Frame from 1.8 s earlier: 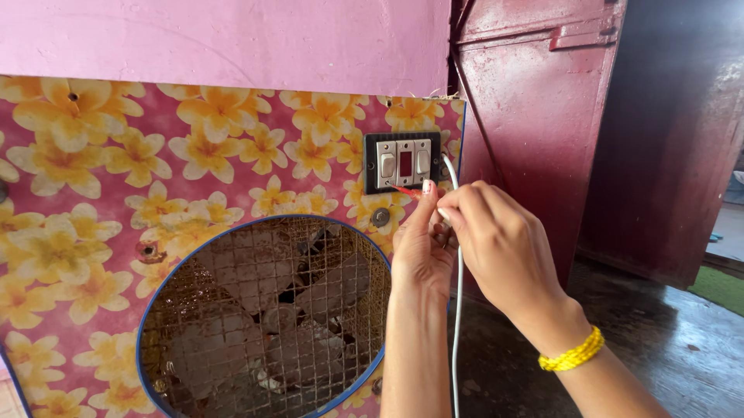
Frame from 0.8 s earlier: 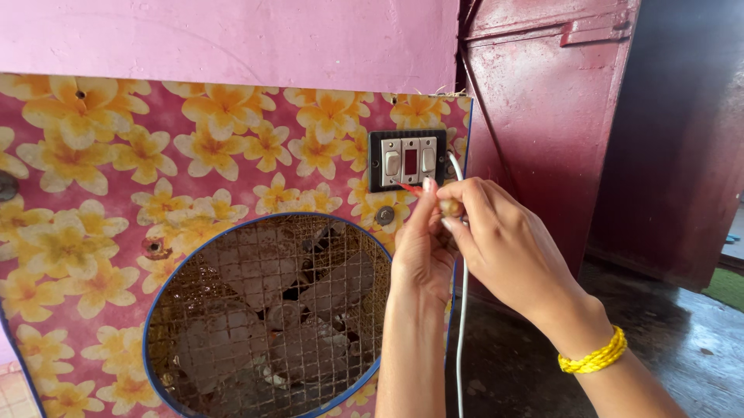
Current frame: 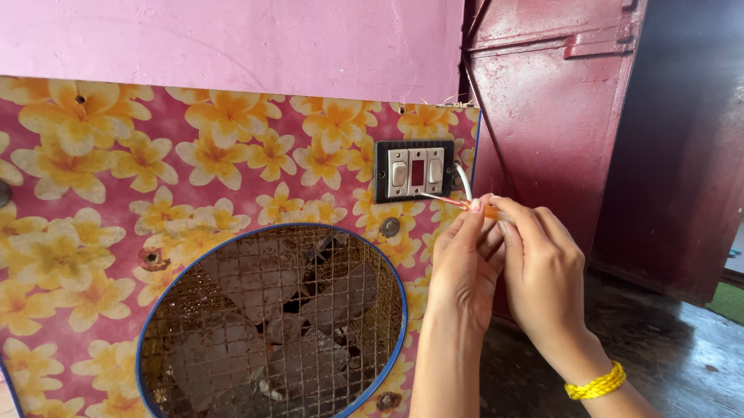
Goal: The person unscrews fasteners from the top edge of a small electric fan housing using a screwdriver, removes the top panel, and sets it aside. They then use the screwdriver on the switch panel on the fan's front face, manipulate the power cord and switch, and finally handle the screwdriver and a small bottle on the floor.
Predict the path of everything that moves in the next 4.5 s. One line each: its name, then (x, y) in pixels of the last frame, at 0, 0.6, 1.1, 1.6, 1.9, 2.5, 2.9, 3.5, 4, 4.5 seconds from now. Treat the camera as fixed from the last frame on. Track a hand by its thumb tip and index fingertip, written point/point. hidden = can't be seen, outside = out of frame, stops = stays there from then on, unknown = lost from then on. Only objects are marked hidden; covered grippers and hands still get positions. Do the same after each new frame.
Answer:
red-shafted tester screwdriver: (467, 206) (464, 206) (458, 210) (453, 211) (444, 206) (457, 211) (454, 214) (457, 204) (454, 217) (463, 194)
left hand: (472, 206)/(488, 204) (461, 209)/(477, 207) (454, 210)/(471, 215) (448, 209)/(468, 217) (434, 201)/(456, 209) (456, 214)/(474, 217) (454, 212)/(471, 224) (452, 207)/(469, 207) (456, 220)/(471, 219) (364, 225)/(339, 234)
right hand: (504, 221)/(494, 199) (487, 224)/(477, 200) (479, 224)/(472, 206) (472, 221)/(469, 210) (454, 218)/(465, 210) (473, 221)/(486, 211) (472, 225)/(483, 229) (469, 209)/(482, 211) (469, 215)/(484, 236) (488, 214)/(485, 194)

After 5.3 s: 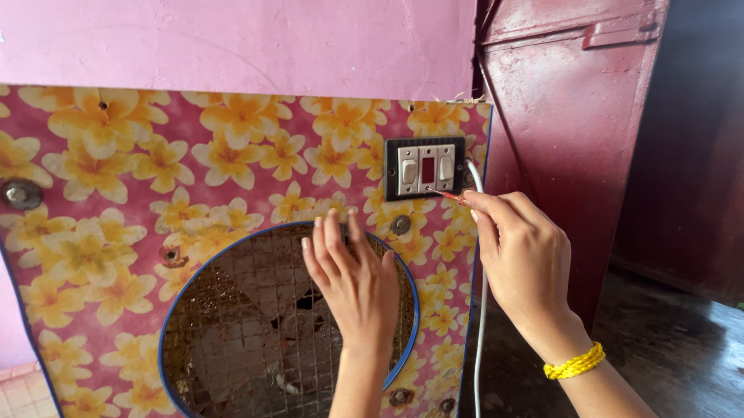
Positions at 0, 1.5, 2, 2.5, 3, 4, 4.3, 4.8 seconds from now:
red-shafted tester screwdriver: (465, 202) (438, 208) (439, 204) (437, 203) (440, 203) (446, 205) (455, 206) (441, 201)
left hand: (390, 251)/(338, 217) (386, 260)/(338, 233) (384, 264)/(339, 233) stops
right hand: (477, 211)/(472, 197) (450, 221)/(440, 206) (449, 215)/(440, 204) (439, 213)/(445, 207) (446, 208)/(458, 204) (445, 203)/(451, 210) (453, 214)/(462, 203) (459, 213)/(451, 198)

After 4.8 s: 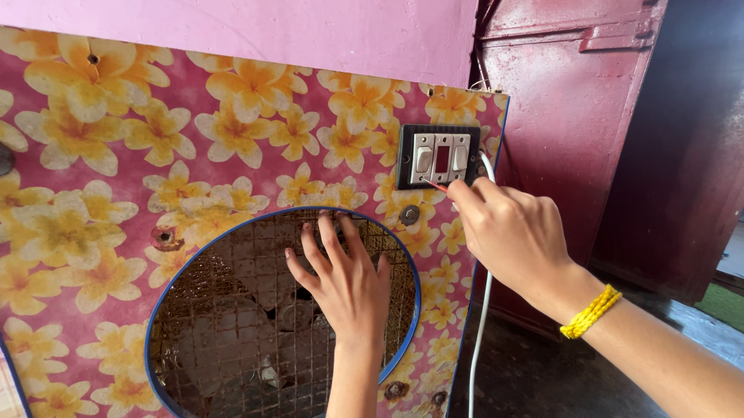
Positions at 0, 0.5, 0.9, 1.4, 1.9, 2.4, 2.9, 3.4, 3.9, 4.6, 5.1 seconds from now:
red-shafted tester screwdriver: (450, 193) (448, 197) (447, 194) (451, 196) (453, 192) (450, 191) (440, 190) (436, 191) (437, 191) (467, 189) (464, 190)
right hand: (468, 205)/(461, 190) (468, 208)/(450, 193) (459, 200)/(462, 198) (450, 200)/(452, 198) (467, 199)/(464, 189) (455, 197)/(458, 192) (461, 197)/(453, 186) (450, 206)/(445, 194) (438, 195)/(444, 200) (469, 196)/(474, 188) (488, 197)/(473, 180)

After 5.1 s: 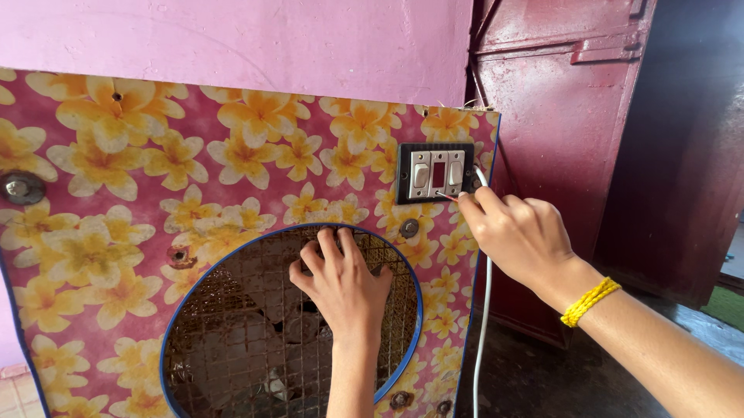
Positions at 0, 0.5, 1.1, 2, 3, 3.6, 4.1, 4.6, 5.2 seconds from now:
red-shafted tester screwdriver: (462, 202) (454, 204) (457, 206) (466, 207) (457, 203) (483, 203) (481, 204) (472, 199) (473, 202)
left hand: (380, 270)/(337, 231) (379, 271)/(339, 234) (380, 272)/(340, 238) (381, 272)/(336, 236) (382, 272)/(344, 246) (384, 271)/(337, 240) (384, 272)/(336, 240) (388, 270)/(337, 244) (397, 269)/(340, 247)
right hand: (485, 209)/(470, 192) (471, 211)/(473, 209) (453, 203)/(459, 212) (463, 207)/(471, 210) (456, 205)/(470, 210) (486, 208)/(493, 205) (480, 205)/(488, 204) (488, 205)/(491, 202) (472, 202)/(478, 211)

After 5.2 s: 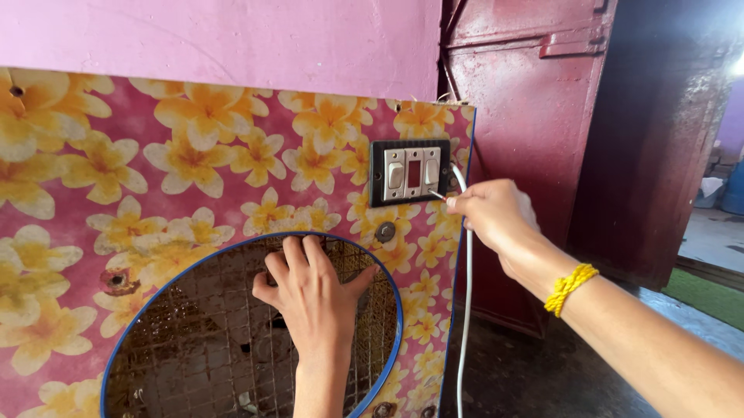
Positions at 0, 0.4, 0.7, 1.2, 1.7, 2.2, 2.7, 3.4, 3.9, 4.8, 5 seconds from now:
red-shafted tester screwdriver: (451, 201) (464, 190) (467, 166) (464, 169) (446, 160) (458, 165) (444, 164) (438, 159) (430, 159) (448, 164) (463, 155)
left hand: (375, 274)/(312, 254) (367, 284)/(307, 248) (365, 285)/(306, 245) (363, 282)/(308, 243) (364, 277)/(310, 249) (364, 288)/(310, 242) (359, 297)/(308, 236) (363, 289)/(310, 240) (367, 284)/(314, 247) (362, 291)/(309, 238) (362, 293)/(308, 237)
right hand: (449, 201)/(456, 210) (464, 192)/(468, 194) (467, 169)/(468, 166) (462, 171)/(464, 170) (463, 173)/(462, 168) (455, 164)/(458, 170) (443, 167)/(449, 163) (453, 163)/(448, 159) (450, 168)/(446, 161) (442, 167)/(452, 168) (458, 161)/(463, 160)

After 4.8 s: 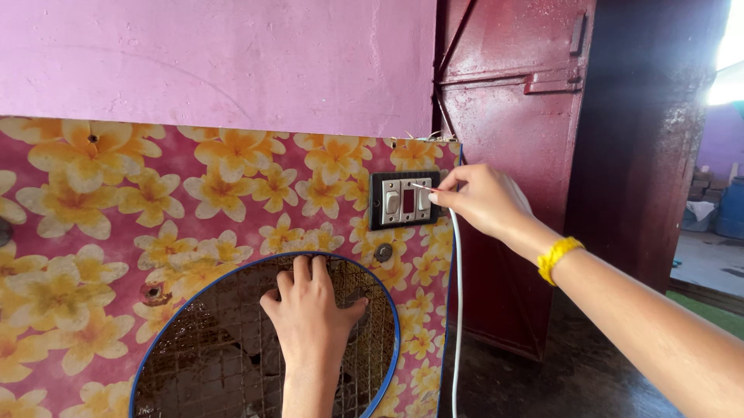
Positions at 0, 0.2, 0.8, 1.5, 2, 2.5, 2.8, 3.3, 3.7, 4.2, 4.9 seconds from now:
red-shafted tester screwdriver: (439, 192) (452, 184) (435, 185) (428, 186) (427, 181) (439, 187) (446, 187) (435, 187) (427, 187) (431, 184) (420, 223)
left hand: (362, 308)/(313, 259) (362, 310)/(313, 258) (364, 311)/(315, 259) (374, 298)/(322, 269) (373, 299)/(319, 269) (369, 306)/(319, 261) (365, 313)/(317, 259) (364, 314)/(317, 264) (366, 307)/(316, 268) (366, 303)/(317, 270) (361, 313)/(315, 264)
right hand: (434, 195)/(443, 196) (447, 190)/(452, 188) (444, 189)/(439, 182) (450, 190)/(440, 183) (440, 173)/(441, 176) (438, 189)/(444, 192) (447, 190)/(451, 187) (440, 191)/(442, 183) (446, 189)/(445, 189) (439, 184)/(438, 192) (420, 225)/(431, 227)

